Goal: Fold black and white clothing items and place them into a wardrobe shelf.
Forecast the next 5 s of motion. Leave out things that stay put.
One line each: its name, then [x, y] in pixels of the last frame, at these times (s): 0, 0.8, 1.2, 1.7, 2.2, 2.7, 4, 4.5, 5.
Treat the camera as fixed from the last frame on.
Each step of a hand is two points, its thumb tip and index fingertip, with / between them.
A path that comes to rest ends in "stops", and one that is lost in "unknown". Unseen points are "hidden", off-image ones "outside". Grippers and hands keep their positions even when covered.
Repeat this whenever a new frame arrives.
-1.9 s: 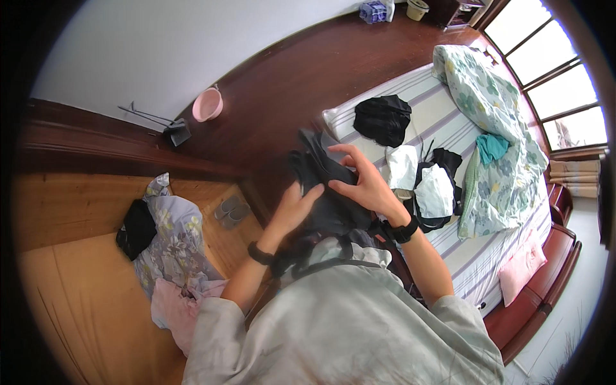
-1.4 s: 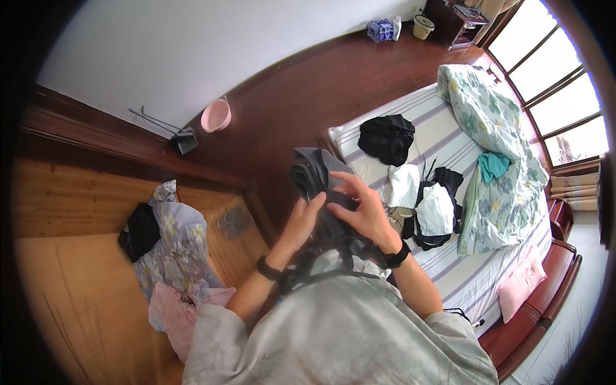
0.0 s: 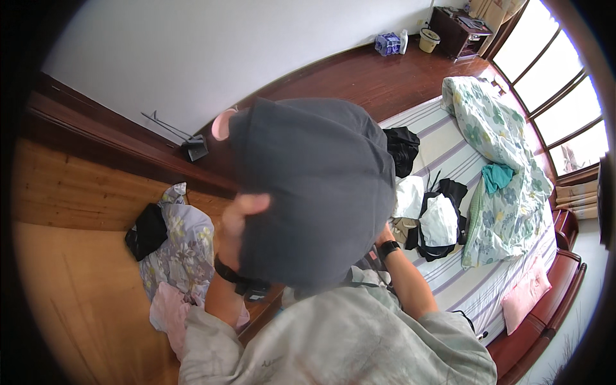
dark shorts with white trim: [313, 191] [322, 207] [339, 196] [339, 187] [281, 202] [207, 214] [152, 279] [146, 258] [146, 258]
left hand: [262, 191]/[286, 176] [292, 202]/[286, 180] [338, 216]/[340, 203] [303, 212]/[299, 204] [275, 224]/[294, 220] [214, 231]/[212, 228] [166, 281]/[167, 289] [201, 205]/[200, 196] [276, 223]/[285, 218]
right hand: [368, 197]/[355, 195] [372, 198]/[351, 197] [345, 201]/[340, 199] [361, 201]/[352, 195] [325, 209]/[311, 204] [244, 213]/[247, 207] [220, 211]/[223, 200] [333, 200]/[334, 194] [410, 253]/[414, 250]

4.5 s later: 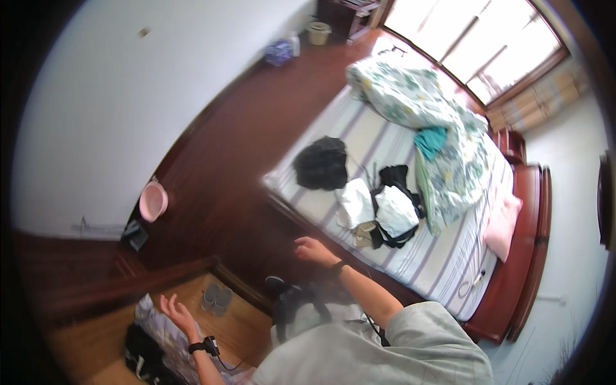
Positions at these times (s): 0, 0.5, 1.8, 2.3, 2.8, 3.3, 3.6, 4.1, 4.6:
white shirt: [396, 211] [396, 211] [400, 214] [408, 187] [330, 302] [317, 300] [308, 294] [311, 293] [317, 284]
left hand: [173, 303]/[168, 295] [251, 289]/[258, 281] [263, 313]/[269, 305] [287, 280]/[288, 267] [328, 287]/[312, 253] [317, 307]/[309, 287] [296, 298]/[293, 291] [293, 297]/[301, 302] [246, 316]/[244, 316]
right hand: [296, 247]/[293, 238] [382, 253]/[384, 248] [404, 222]/[406, 219] [423, 209]/[429, 202] [363, 265]/[358, 254] [321, 259]/[321, 253] [330, 323]/[303, 294] [331, 300]/[316, 288] [370, 234]/[359, 233]

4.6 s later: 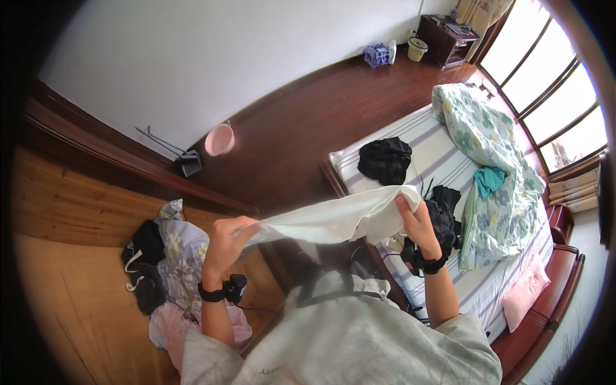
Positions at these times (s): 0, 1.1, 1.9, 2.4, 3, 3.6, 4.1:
white shirt: [332, 219] [299, 226] [287, 224] [284, 231] [296, 232] [302, 226] [316, 206]
left hand: [259, 222]/[256, 225] [240, 213]/[238, 209] [244, 214]/[244, 208] [238, 214]/[238, 210] [261, 212]/[260, 208] [217, 220]/[216, 213] [213, 226]/[215, 215]
right hand: [395, 197]/[387, 196] [385, 204]/[374, 201] [483, 374]/[482, 365] [484, 358]/outside [326, 266]/[311, 247] [392, 194]/[379, 189] [403, 174]/[377, 166]

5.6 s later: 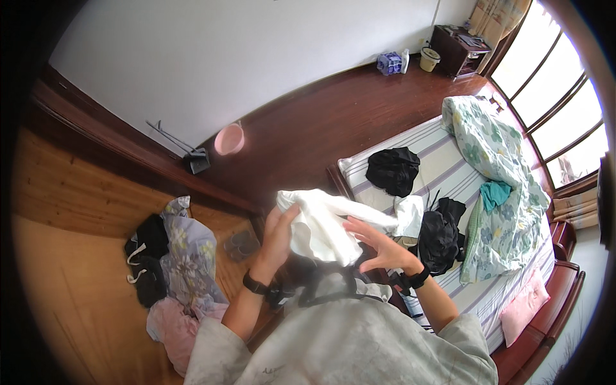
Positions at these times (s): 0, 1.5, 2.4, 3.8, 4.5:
white shirt: [322, 226] [353, 207] [310, 244] [333, 272] [334, 280]
left hand: [294, 202]/[303, 197] [313, 234]/[316, 220] [271, 232]/[273, 222] [281, 284]/[282, 267] [297, 303]/[301, 295]
right hand: [356, 265]/[350, 216] [402, 197]/[393, 179] [387, 224]/[389, 213] [387, 255]/[383, 249] [389, 280]/[374, 276]

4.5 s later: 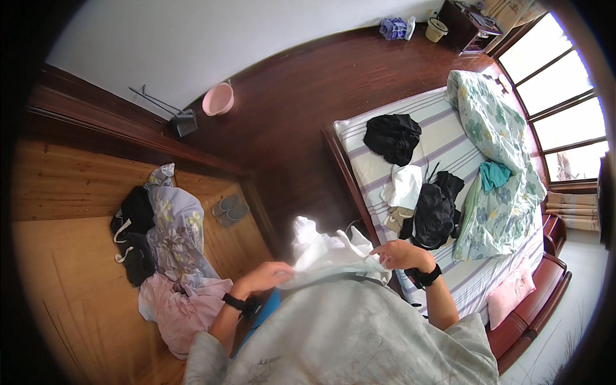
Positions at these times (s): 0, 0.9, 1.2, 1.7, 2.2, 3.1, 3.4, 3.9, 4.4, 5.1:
white shirt: [329, 254] [329, 254] [329, 253] [328, 253] [328, 251] [314, 271] [326, 244] [330, 215] [307, 218] [347, 188]
left hand: [290, 277]/[294, 268] [297, 287]/[298, 275] [301, 288]/[302, 275] [294, 276]/[301, 266] [292, 250]/[299, 254] [316, 247]/[312, 252] [295, 247]/[311, 233] [299, 235]/[296, 217] [306, 248]/[299, 194] [308, 244]/[322, 223]
right hand: [387, 257]/[372, 251] [371, 277]/[364, 264] [375, 278]/[362, 261] [376, 263]/[367, 258] [365, 243]/[366, 243] [333, 248]/[325, 245] [345, 233]/[331, 235] [374, 213]/[358, 208] [349, 220]/[336, 208] [380, 138]/[385, 120]

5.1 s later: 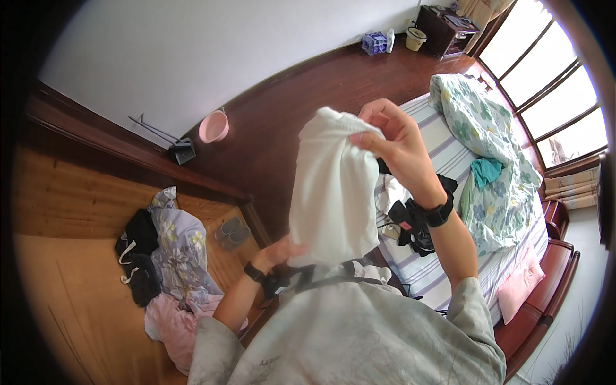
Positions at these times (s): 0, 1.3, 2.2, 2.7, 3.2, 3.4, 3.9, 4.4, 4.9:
white shirt: [333, 191] [293, 218] [304, 205] [349, 195] [350, 208] [347, 204] [341, 245] [329, 229] [296, 213]
left hand: [305, 250]/[317, 231] [235, 247]/[257, 209] [232, 185]/[219, 159] [310, 194]/[318, 175] [319, 212]/[337, 204] [319, 219]/[326, 197] [316, 246]/[327, 220] [286, 208]/[285, 164] [288, 248]/[276, 213]
right hand: [352, 137]/[355, 121] [337, 233]/[298, 203] [322, 205]/[343, 181] [372, 156]/[364, 122] [371, 162]/[369, 144] [369, 164]/[372, 140] [352, 194]/[333, 190] [355, 180]/[323, 199] [328, 185]/[300, 191]

